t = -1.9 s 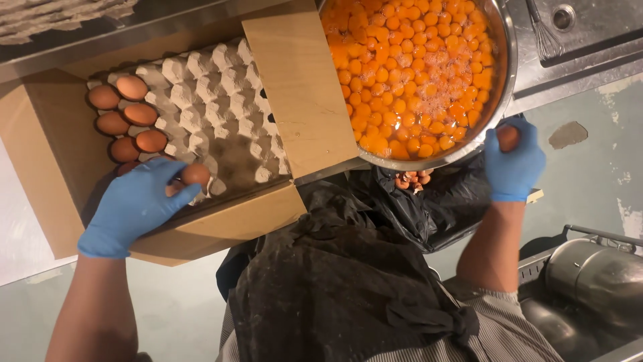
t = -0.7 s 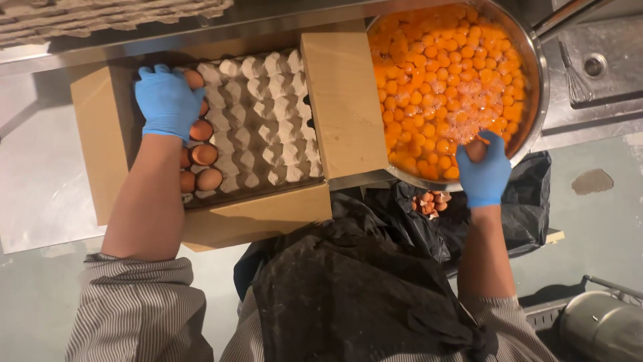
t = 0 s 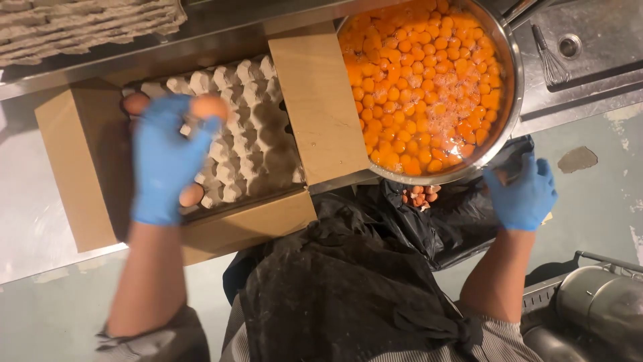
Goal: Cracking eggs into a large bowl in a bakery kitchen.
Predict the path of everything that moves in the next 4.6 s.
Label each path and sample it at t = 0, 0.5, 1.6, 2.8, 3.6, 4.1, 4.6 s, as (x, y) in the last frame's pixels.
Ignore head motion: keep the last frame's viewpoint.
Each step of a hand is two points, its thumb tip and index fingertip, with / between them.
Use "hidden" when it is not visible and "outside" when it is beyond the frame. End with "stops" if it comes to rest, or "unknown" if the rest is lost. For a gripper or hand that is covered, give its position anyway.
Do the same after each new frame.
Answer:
brown egg: (209, 108) (431, 164) (505, 166) hidden hidden hidden hidden
brown egg: (136, 104) (136, 104) (141, 91) (461, 134) (525, 137) hidden hidden
brown egg: (165, 117) (165, 117) (165, 117) (184, 115) (165, 93) (412, 163) (469, 152)
left hand: (220, 121)/(206, 108) (361, 175)/(352, 154) (141, 94)/(126, 86) (184, 125)/(173, 115) (174, 106)/(159, 89) (395, 171)/(395, 129) (170, 110)/(144, 97)
right hand: (486, 172)/(520, 156) (412, 160)/(430, 140) (495, 159)/(526, 151) (439, 135)/(462, 126) (501, 134)/(525, 121) (401, 166)/(419, 136) (452, 149)/(466, 138)

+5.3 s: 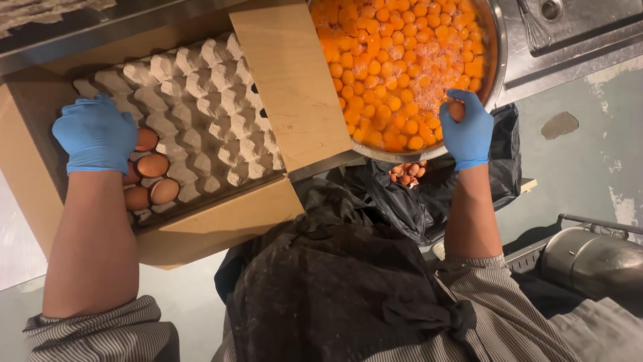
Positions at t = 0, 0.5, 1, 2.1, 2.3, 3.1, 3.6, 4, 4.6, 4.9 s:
brown egg: (456, 111) (479, 105) (487, 102) (507, 108) (516, 115) hidden hidden hidden hidden hidden
brown egg: hidden hidden hidden hidden hidden (359, 181) (443, 134) (504, 94) hidden hidden
brown egg: (145, 140) (145, 140) (145, 140) (145, 140) (145, 140) (145, 140) (150, 131) (133, 128) (415, 147) (450, 150)
left hand: (122, 115)/(100, 115) (121, 114)/(100, 114) (119, 115)/(98, 114) (119, 116)/(96, 114) (113, 113)/(95, 115) (384, 163)/(382, 120) (157, 134)/(135, 132) (142, 141)/(123, 138) (387, 166)/(384, 116) (178, 128)/(147, 111)
right hand: (444, 105)/(451, 93) (466, 104)/(472, 93) (486, 104)/(488, 94) (539, 92)/(511, 92) (542, 101)/(519, 98) (382, 153)/(401, 128) (437, 126)/(456, 114) (464, 98)/(481, 88) (400, 153)/(415, 126) (436, 148)/(452, 133)

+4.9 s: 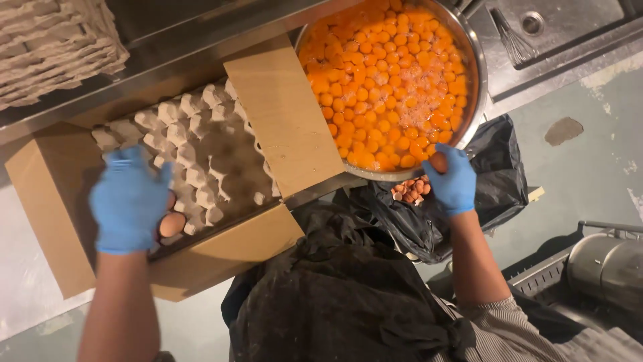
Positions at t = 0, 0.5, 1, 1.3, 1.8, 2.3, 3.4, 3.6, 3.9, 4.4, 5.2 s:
brown egg: (438, 162) (436, 107) hidden hidden hidden hidden hidden hidden hidden hidden hidden
brown egg: (125, 179) (131, 173) (254, 158) (384, 168) (441, 148) (504, 144) hidden hidden hidden hidden hidden
brown egg: (170, 199) (170, 199) (170, 199) (170, 199) (173, 210) (131, 191) (453, 148) (436, 125) (493, 121) hidden hidden
brown egg: (172, 224) (172, 224) (172, 224) (172, 224) (172, 224) (172, 224) (176, 219) (179, 219) (168, 205) (371, 179) (445, 121)
left hand: (171, 165)/(142, 152) (134, 184)/(124, 178) (252, 173)/(252, 143) (353, 186)/(344, 143) (180, 215)/(159, 211) (142, 206)/(132, 188) (181, 227)/(168, 222) (180, 224)/(169, 216) (176, 217)/(170, 199) (372, 193)/(358, 138) (145, 205)/(130, 205)
right hand: (424, 160)/(438, 145) (418, 106)/(439, 91) (450, 154)/(485, 121) (373, 173)/(379, 145) (425, 150)/(443, 138) (476, 144)/(502, 132) (434, 148)/(456, 133) (422, 122)/(439, 113) (475, 117)/(491, 111) (370, 184)/(379, 147) (429, 116)/(445, 107)

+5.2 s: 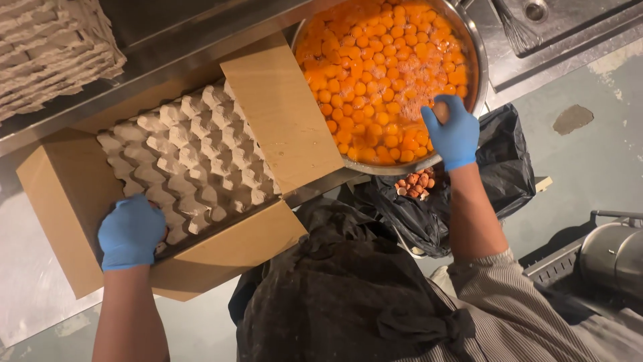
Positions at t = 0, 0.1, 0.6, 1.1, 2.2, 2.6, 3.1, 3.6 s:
brown egg: (440, 113) (441, 108) (507, 106) hidden hidden hidden hidden hidden
brown egg: (135, 201) (135, 200) (135, 197) (350, 171) (484, 116) hidden hidden hidden
brown egg: (150, 230) (150, 230) (150, 230) (150, 230) (142, 221) (337, 163) (441, 148) (441, 102)
left hand: (149, 205)/(134, 205) (156, 213)/(144, 208) (139, 207)/(124, 208) (349, 183)/(334, 142) (150, 227)/(141, 216) (330, 183)/(313, 143) (224, 196)/(209, 158) (202, 221)/(226, 174)
right hand: (426, 109)/(441, 99) (424, 105)/(442, 93) (484, 104)/(503, 92) (351, 186)/(354, 158) (466, 114)/(481, 105) (383, 171)/(400, 132) (425, 148)/(440, 133) (425, 100)/(447, 86)

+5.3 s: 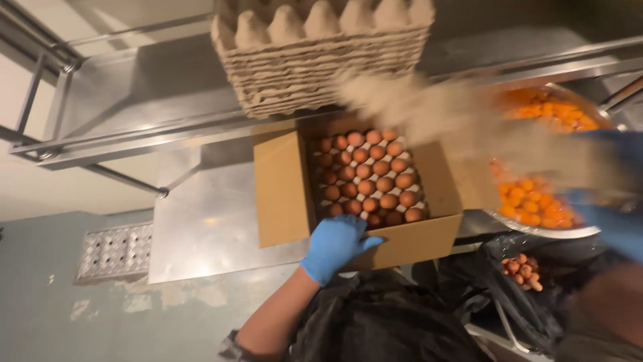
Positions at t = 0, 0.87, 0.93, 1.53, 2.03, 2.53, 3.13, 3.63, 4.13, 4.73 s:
brown egg: (413, 214) (413, 214) (413, 214) (413, 214) (405, 194) (397, 171) (497, 245) (549, 244) (571, 225) hidden
brown egg: (408, 198) (408, 198) (408, 198) (408, 198) hidden hidden hidden hidden hidden (413, 173)
left hand: (380, 241)/(356, 231) (376, 228)/(352, 217) (376, 227)/(352, 218) (382, 223)/(361, 212) (407, 213)/(414, 211) (394, 185)/(399, 157) (327, 210)/(335, 195) (342, 206)/(345, 199) (360, 202)/(357, 198) (424, 188)/(423, 160)

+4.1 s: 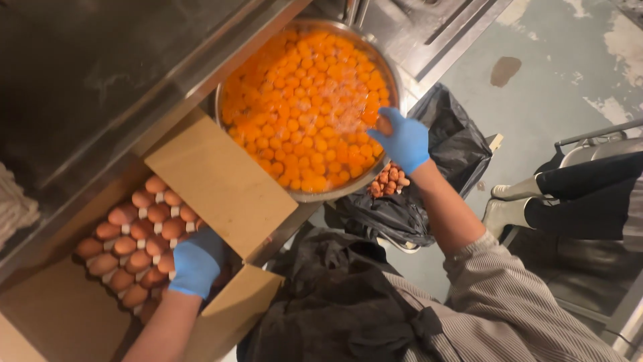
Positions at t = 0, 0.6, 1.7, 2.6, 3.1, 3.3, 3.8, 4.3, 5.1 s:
brown egg: hidden (200, 226) (374, 116) hidden hidden hidden hidden hidden hidden
brown egg: hidden hidden (194, 217) (375, 153) (376, 116) (398, 103) hidden hidden hidden
brown egg: (188, 212) (188, 212) (188, 212) (188, 212) (208, 194) (189, 200) (319, 178) (384, 143) hidden
brown egg: (173, 197) (173, 197) (173, 197) (173, 197) (173, 197) (173, 197) (173, 197) (173, 197) (201, 185)
left hand: (221, 241)/(216, 238) (212, 241)/(189, 213) (204, 230)/(177, 222) (256, 204)/(233, 187) (215, 203)/(191, 192) (187, 211)/(176, 202) (314, 190)/(295, 165) (156, 194)/(139, 191) (212, 200)/(183, 183)
right hand: (370, 134)/(381, 112) (405, 142)/(426, 103) (356, 118)/(368, 101) (360, 156)/(367, 134) (360, 124)/(371, 108) (376, 107)/(391, 89) (324, 200)/(321, 161) (371, 148)/(379, 130) (392, 144)/(402, 116)

